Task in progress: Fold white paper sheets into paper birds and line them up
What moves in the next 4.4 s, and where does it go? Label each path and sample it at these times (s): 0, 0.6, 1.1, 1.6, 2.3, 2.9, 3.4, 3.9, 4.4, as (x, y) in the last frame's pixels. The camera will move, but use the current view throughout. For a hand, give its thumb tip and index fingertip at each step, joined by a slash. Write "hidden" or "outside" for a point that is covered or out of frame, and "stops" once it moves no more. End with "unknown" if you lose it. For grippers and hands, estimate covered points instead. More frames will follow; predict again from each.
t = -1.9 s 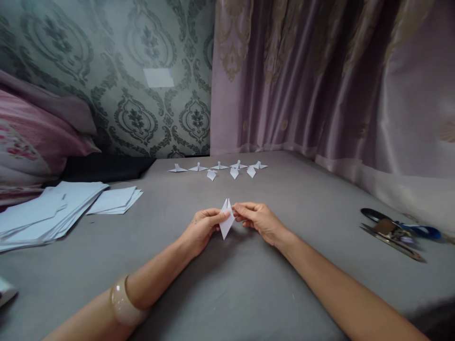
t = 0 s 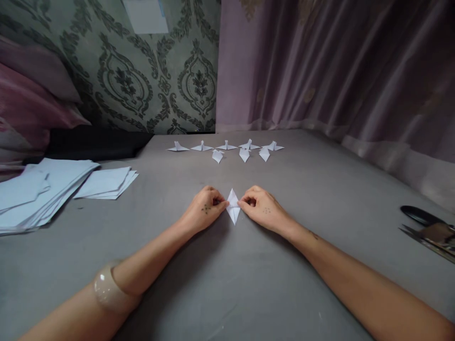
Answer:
left hand: (229, 203)/(225, 208) (225, 206)/(233, 209) (222, 210)/(235, 210) (220, 205)/(228, 202) (230, 207)/(228, 208) (225, 207)/(235, 209) (234, 211)/(238, 210) (235, 207)/(233, 211) (234, 199)/(231, 198)
right hand: (240, 202)/(240, 208) (241, 205)/(233, 205) (248, 204)/(239, 205) (241, 205)/(240, 206) (239, 206)/(239, 206) (242, 207)/(234, 206) (253, 211)/(238, 210) (251, 212)/(233, 205) (241, 197)/(238, 197)

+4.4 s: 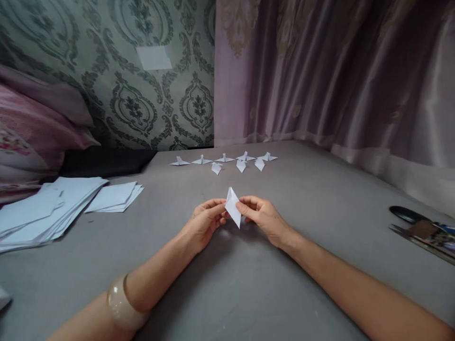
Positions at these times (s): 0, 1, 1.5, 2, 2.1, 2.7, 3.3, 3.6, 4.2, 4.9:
white folded paper bird: (233, 207) (233, 215) (231, 211) (231, 210) (230, 211) (230, 210) (230, 210) (231, 209) (231, 210) (229, 220)
left hand: (232, 205)/(229, 205) (227, 214)/(226, 220) (227, 216)/(228, 218) (226, 212)/(226, 218) (226, 212)/(225, 217) (226, 213)/(225, 220) (226, 219)/(233, 222) (224, 231)/(232, 227) (219, 215)/(223, 210) (228, 219)/(228, 223)
right hand: (237, 203)/(235, 203) (242, 221)/(233, 217) (238, 212)/(235, 216) (238, 210)/(236, 215) (238, 210)/(236, 215) (237, 211)/(237, 216) (238, 212)/(233, 214) (246, 220)/(231, 219) (251, 214)/(236, 209) (245, 223)/(236, 224)

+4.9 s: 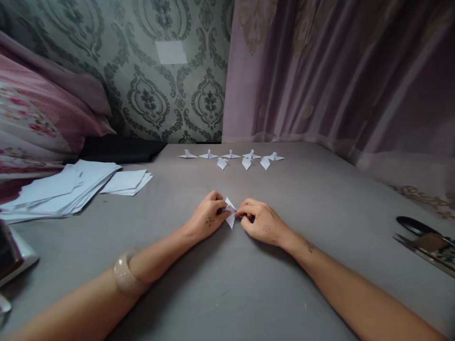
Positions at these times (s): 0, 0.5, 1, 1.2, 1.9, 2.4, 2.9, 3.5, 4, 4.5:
white folded paper bird: (230, 212) (232, 214) (232, 212) (232, 213) (230, 202) (235, 200) (235, 202) (233, 208) (232, 208) (235, 201)
left hand: (230, 211)/(229, 215) (230, 212)/(230, 215) (231, 210)/(231, 215) (230, 211)/(230, 217) (233, 201)/(234, 195) (234, 204)/(234, 185) (236, 205)/(236, 191) (236, 201)/(236, 198) (237, 204)/(239, 203) (235, 210)/(244, 207)
right hand: (245, 217)/(236, 217) (239, 212)/(235, 215) (240, 212)/(236, 215) (240, 212)/(235, 216) (242, 192)/(237, 194) (248, 203)/(244, 195) (243, 205)/(242, 199) (243, 207)/(238, 202) (242, 205)/(238, 205) (243, 205)/(240, 211)

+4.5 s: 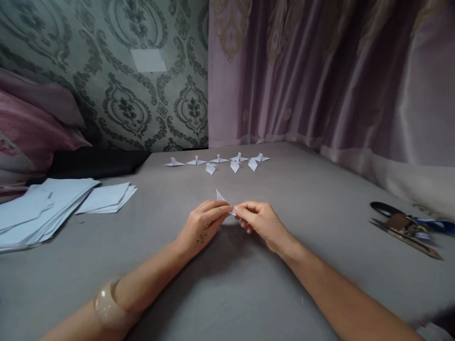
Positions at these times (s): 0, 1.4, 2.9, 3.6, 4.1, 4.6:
white folded paper bird: (226, 206) (227, 213) (226, 208) (228, 207) (229, 211) (225, 217)
left hand: (226, 215)/(235, 211) (232, 209)/(234, 210) (224, 203)/(226, 198) (218, 216)/(226, 211) (218, 217)/(224, 212) (224, 215)/(226, 216)
right hand: (234, 208)/(231, 215) (235, 208)/(233, 214) (231, 212)/(230, 214) (243, 206)/(235, 202) (235, 211)/(231, 212) (233, 214)/(228, 212)

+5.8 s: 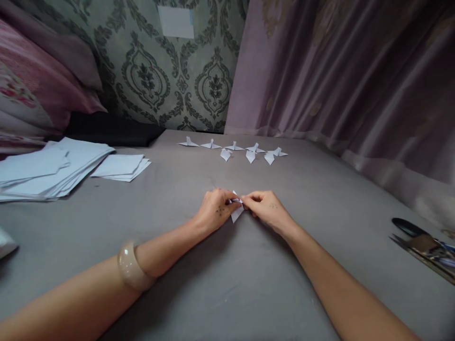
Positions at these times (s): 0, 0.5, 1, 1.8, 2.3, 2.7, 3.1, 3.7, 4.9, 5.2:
white folded paper bird: (237, 207) (239, 206) (239, 207) (241, 208) (241, 208) (242, 205) (240, 203) (223, 183) (203, 153) (202, 152)
left hand: (239, 204)/(241, 208) (243, 202)/(244, 207) (242, 203)/(245, 206) (244, 202)/(243, 207) (244, 203)/(243, 207) (240, 201)/(238, 199) (232, 205)/(232, 200) (217, 180)/(216, 183) (197, 153)/(198, 151) (191, 158)/(191, 152)
right hand: (242, 198)/(243, 207) (243, 201)/(249, 208) (246, 206)/(250, 210) (249, 208)/(246, 207) (248, 205)/(247, 209) (251, 199)/(244, 198) (259, 208)/(247, 210) stops

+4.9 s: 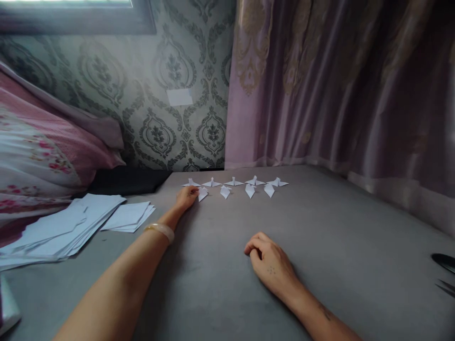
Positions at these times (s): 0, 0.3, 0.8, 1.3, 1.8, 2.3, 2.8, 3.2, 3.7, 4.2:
left hand: (198, 193)/(199, 191) (192, 199)/(193, 193) (189, 253)/(194, 244) (155, 318)/(169, 287) (150, 326)/(165, 291) (151, 326)/(164, 294) (149, 303)/(143, 288) (146, 260)/(142, 271) (148, 223)/(148, 219) (144, 215)/(128, 209)
right hand: (257, 250)/(246, 256) (257, 250)/(246, 256) (265, 302)/(250, 287) unknown

